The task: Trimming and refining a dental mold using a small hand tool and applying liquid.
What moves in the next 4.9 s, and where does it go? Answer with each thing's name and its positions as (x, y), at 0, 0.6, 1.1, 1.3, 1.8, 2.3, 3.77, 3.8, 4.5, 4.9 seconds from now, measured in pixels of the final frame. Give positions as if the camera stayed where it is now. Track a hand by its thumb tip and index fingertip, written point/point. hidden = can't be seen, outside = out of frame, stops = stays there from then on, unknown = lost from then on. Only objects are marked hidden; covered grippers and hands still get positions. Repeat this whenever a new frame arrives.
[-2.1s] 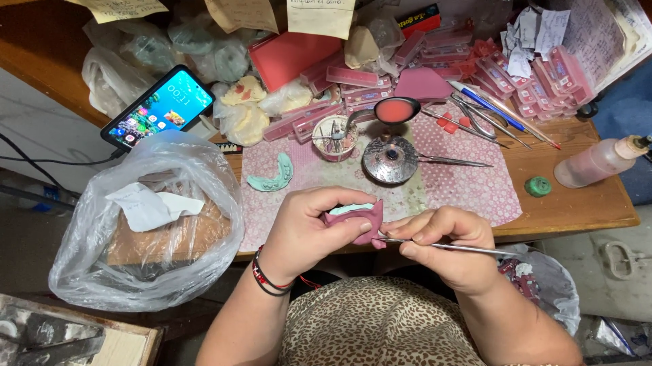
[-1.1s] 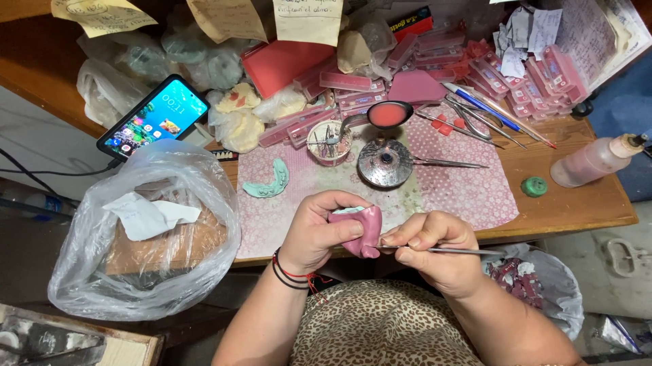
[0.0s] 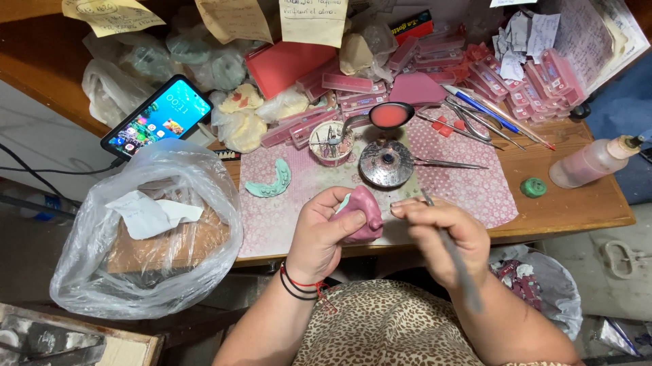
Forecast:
green dental mold covered in pink wax: (361, 212) (361, 209) (377, 216) (379, 217) (380, 225) (378, 228) (368, 224) (366, 220) (363, 207) (387, 212)
metal wax carving knife: (451, 250) (434, 246) (469, 247) (463, 246) (500, 258) (478, 238) (464, 229) (470, 224) (555, 254) (636, 309)
small pink wax scrap: hidden hidden hidden hidden hidden hidden hidden hidden (490, 217) (594, 290)
left hand: (369, 216)/(364, 199) (372, 211)/(362, 199) (387, 217)/(376, 207) (390, 221)/(376, 214) (392, 228)/(386, 219) (373, 227)/(384, 219) (375, 228)/(376, 216) (374, 226)/(374, 213) (367, 210)/(368, 203) (392, 220)/(387, 209)
right hand: (406, 229)/(408, 220) (388, 229)/(416, 233) (414, 226)/(442, 211) (413, 231)/(448, 218) (484, 236)/(437, 198) (428, 253)/(428, 241) (426, 238)/(433, 233) (430, 232)/(436, 226) (493, 224)/(528, 210) (612, 281)/(631, 286)

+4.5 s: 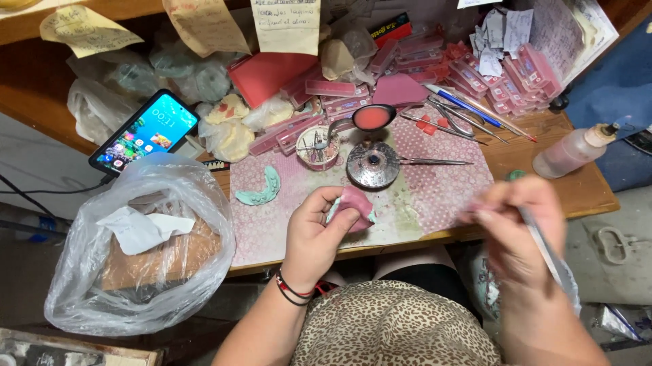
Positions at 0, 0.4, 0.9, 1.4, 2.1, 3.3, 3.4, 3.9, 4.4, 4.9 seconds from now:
green dental mold covered in pink wax: (351, 207) (375, 210) (378, 216) (359, 205) (356, 204) (366, 207) (370, 208) (373, 218) (375, 224) (375, 224)
metal wax carving knife: (540, 242) (630, 293) (597, 208) (501, 235) (435, 255) (569, 193) (568, 191) (561, 229) (453, 256) (451, 258)
translucent plastic bottle with nozzle: (572, 151) (572, 151) (576, 155) (479, 196) (401, 226) (565, 154) (561, 153) stops
small pink wax scrap: (476, 209) (588, 277) hidden hidden hidden hidden hidden hidden hidden hidden
left hand: (355, 210)/(356, 203) (380, 219)/(375, 208) (379, 218)/(364, 176) (361, 207)/(345, 185) (348, 209)/(336, 192) (363, 216)/(352, 200) (370, 217)/(358, 201) (361, 224)/(375, 211) (372, 221)/(380, 213) (372, 221)/(379, 215)
right hand: (479, 217)/(512, 200) (605, 267)/(623, 271) (562, 177)/(612, 186) (454, 221)/(502, 212) (385, 249)/(438, 239) (531, 167)/(583, 170) (534, 164)/(584, 168) (566, 214)/(524, 193) (403, 250)/(414, 247) (402, 251)/(421, 251)

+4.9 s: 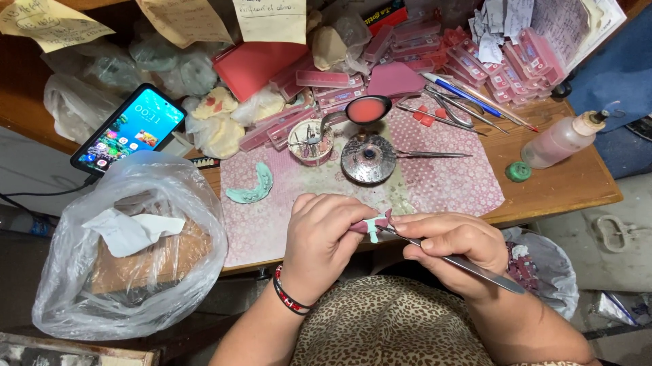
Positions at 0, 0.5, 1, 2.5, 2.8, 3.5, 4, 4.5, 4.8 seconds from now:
green dental mold covered in pink wax: (371, 224) (369, 228) (366, 229) (367, 230) (367, 228) (361, 221) (353, 200) (353, 190) (347, 189)
metal wax carving knife: (451, 258) (454, 257) (456, 275) (453, 262) (450, 268) (581, 275) (563, 176) (437, 242) (434, 242)
translucent plastic bottle with nozzle: (560, 140) (560, 140) (560, 140) (560, 140) (560, 140) (560, 140) (560, 141) (403, 215) (402, 215)
left hand: (367, 220)/(374, 213) (367, 221)/(374, 217) (356, 234)/(369, 219) (372, 238)/(364, 221) (369, 235)/(356, 216) (358, 227)/(346, 205) (354, 210)/(334, 195) (356, 198)/(330, 190) (349, 198)/(324, 190)
right hand: (399, 252)/(419, 252) (400, 247)/(419, 250) (411, 258)/(432, 262) (407, 252)/(425, 254) (407, 254)/(421, 256) (591, 235)/(533, 210) (538, 149)/(585, 159) (386, 234)/(434, 237) (386, 231)/(434, 236)

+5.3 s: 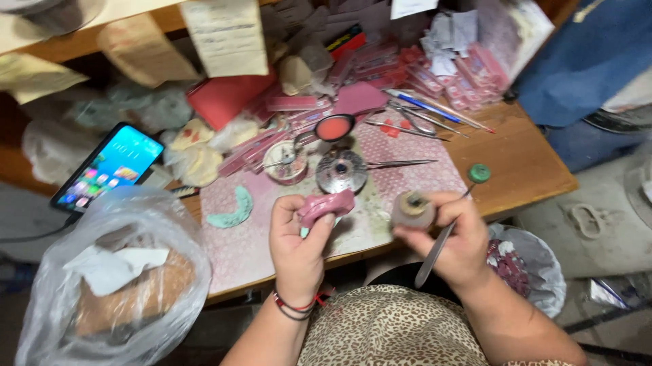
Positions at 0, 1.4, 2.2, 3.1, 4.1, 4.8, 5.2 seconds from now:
green dental mold covered in pink wax: (325, 208) (346, 223) (346, 224) (338, 226) (335, 230) (348, 233) (360, 246)
metal wax carving knife: (444, 236) (435, 253) (429, 244) (421, 254) (420, 263) (429, 247) (534, 241)
translucent plastic bottle with nozzle: (414, 212) (518, 142) stops
left hand: (330, 217)/(304, 207) (367, 231)/(348, 214) (363, 231)/(345, 216) (348, 232)/(330, 220) (344, 235)/(336, 226) (365, 239)/(353, 223) (365, 244)/(369, 236)
right hand: (398, 225)/(442, 228) (375, 241)/(393, 242) (379, 236)/(394, 237) (385, 247)/(397, 247) (392, 256)/(406, 253) (376, 234)/(403, 237) (483, 218)/(510, 215)

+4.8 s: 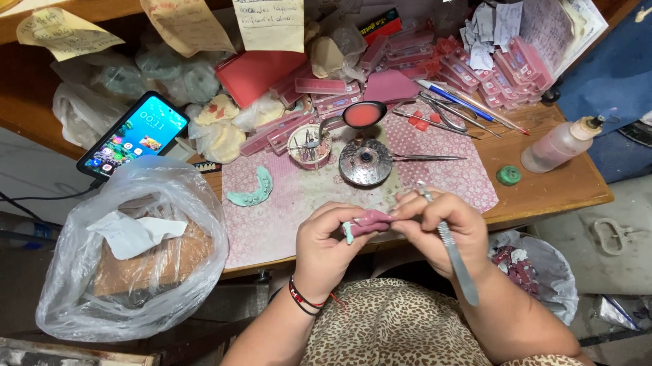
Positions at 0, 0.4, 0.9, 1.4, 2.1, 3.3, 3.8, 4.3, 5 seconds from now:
green dental mold covered in pink wax: (366, 224) (378, 238) (393, 242) (389, 244) (373, 235) (370, 243) (373, 246) (377, 246) (378, 244)
metal wax carving knife: (449, 245) (565, 250) (589, 280) (457, 252) (498, 239) (457, 251) (459, 257) (467, 269) (492, 271)
left hand: (384, 231)/(372, 214) (384, 236)/(388, 228) (387, 239)/(402, 233) (376, 243)/(395, 231) (372, 238)/(377, 219) (373, 244)/(381, 233) (368, 250)/(382, 240) (374, 252)/(387, 239) (367, 241)/(386, 235)
right hand: (395, 227)/(423, 233) (511, 220)/(541, 220) (547, 247)/(572, 260) (400, 254)/(433, 235) (475, 206)/(422, 204) (404, 258)/(420, 256) (413, 262)/(427, 259) (417, 264)/(436, 266) (444, 259)/(460, 255)

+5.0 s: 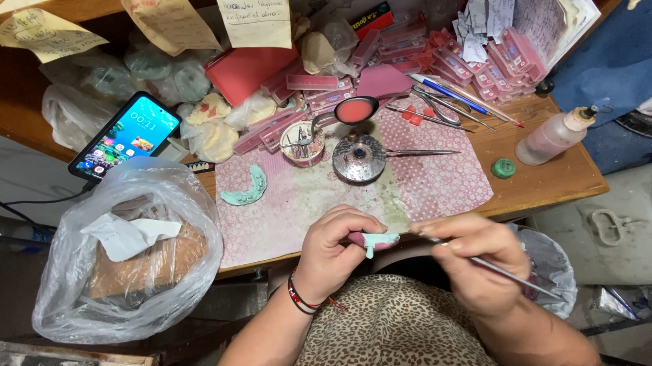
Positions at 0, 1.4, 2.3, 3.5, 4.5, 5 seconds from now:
green dental mold covered in pink wax: (373, 240) (350, 203) (349, 201) (378, 217) (376, 226) (371, 225)
metal wax carving knife: (487, 265) (439, 242) (447, 242) (564, 206) (434, 251) (437, 254)
translucent plastic bottle with nozzle: (553, 137) (405, 218) (414, 223) (543, 136) stops
left hand: (362, 238)/(381, 231) (354, 207)/(349, 186) (354, 211)/(323, 180) (376, 212)/(387, 215) (375, 222)/(382, 215) (371, 221)/(377, 217)
right hand: (438, 254)/(454, 250) (394, 246)/(442, 231) (409, 238)/(448, 239) (593, 214)/(546, 178) (397, 244)/(417, 244) (399, 244)/(422, 248)

